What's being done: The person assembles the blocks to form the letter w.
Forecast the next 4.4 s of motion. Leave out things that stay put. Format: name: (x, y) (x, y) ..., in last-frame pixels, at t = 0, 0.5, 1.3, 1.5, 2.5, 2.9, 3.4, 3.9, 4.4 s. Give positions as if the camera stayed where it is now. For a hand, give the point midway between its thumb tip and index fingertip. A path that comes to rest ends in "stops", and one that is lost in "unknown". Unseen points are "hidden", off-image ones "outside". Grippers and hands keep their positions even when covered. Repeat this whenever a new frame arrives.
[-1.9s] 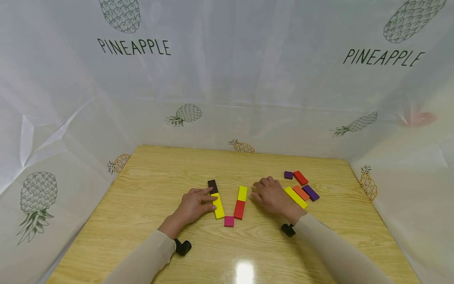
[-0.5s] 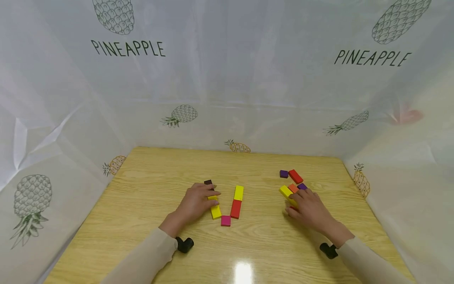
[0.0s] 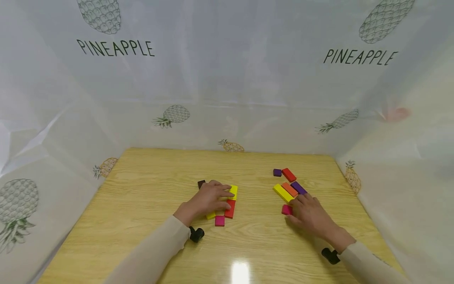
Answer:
small pink square block: (287, 210) (286, 210) (273, 198) (265, 194) (239, 183) stops
right hand: (292, 215) (290, 214) (278, 202) (270, 197) (243, 187) (243, 187) (242, 187) (242, 186) (249, 185)

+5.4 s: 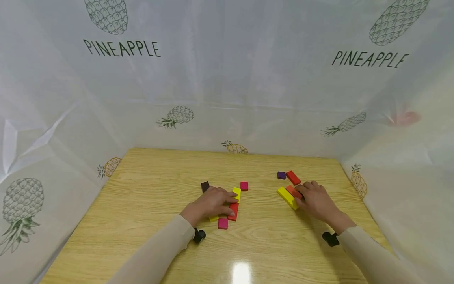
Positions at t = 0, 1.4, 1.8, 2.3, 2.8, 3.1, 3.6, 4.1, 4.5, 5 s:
orange rectangular block: (294, 192) (290, 187) (291, 191) (292, 190) (277, 187) (259, 194) (254, 197) stops
right hand: (299, 197) (298, 195) (297, 192) (297, 192) (282, 191) (264, 198) (258, 200) stops

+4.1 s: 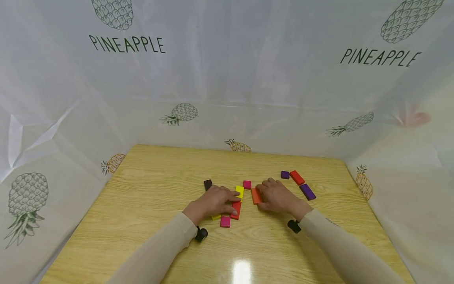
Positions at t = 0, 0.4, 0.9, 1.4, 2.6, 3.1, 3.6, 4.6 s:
right hand: (259, 199) (259, 199) (259, 199) (259, 198) (284, 190) (307, 190) (314, 196) (315, 201)

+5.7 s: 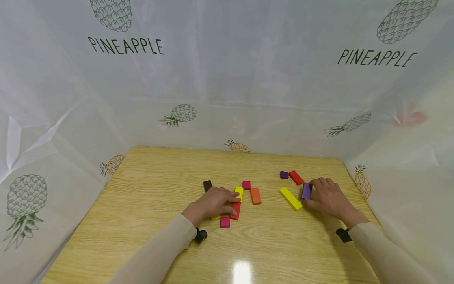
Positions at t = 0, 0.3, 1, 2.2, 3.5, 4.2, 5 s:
purple rectangular block: (306, 191) (301, 191) (286, 196) (265, 215) (259, 211) stops
right hand: (312, 196) (306, 195) (291, 201) (270, 218) (264, 216) (264, 215) (271, 213)

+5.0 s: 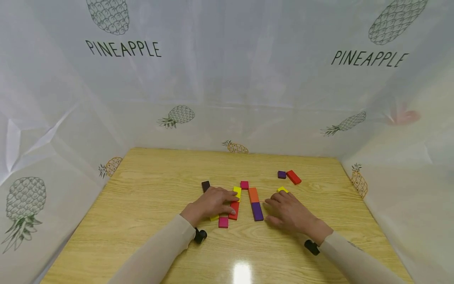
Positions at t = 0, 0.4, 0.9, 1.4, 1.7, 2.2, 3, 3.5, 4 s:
small purple square block: (282, 174) (282, 174) (282, 174) (282, 174) (282, 174) (281, 174) (281, 176) (277, 191) (276, 207)
left hand: (239, 208) (250, 206) (262, 210) stops
right hand: (268, 213) (274, 210) (278, 209) (284, 192) (288, 179) (285, 177) (285, 180) (282, 195) (281, 211)

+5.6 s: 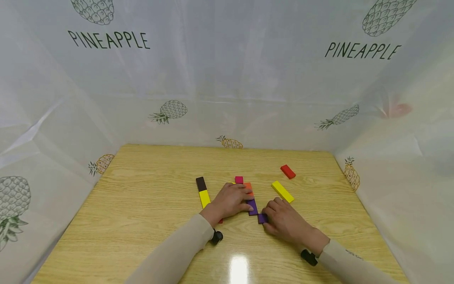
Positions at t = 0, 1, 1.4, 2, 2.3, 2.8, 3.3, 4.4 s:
long yellow block: (283, 192) (283, 192) (283, 192) (281, 191) (281, 192) (272, 193) stops
right hand: (266, 222) (271, 213) (288, 202) (293, 204) (292, 206) (280, 208) (277, 197) (279, 195)

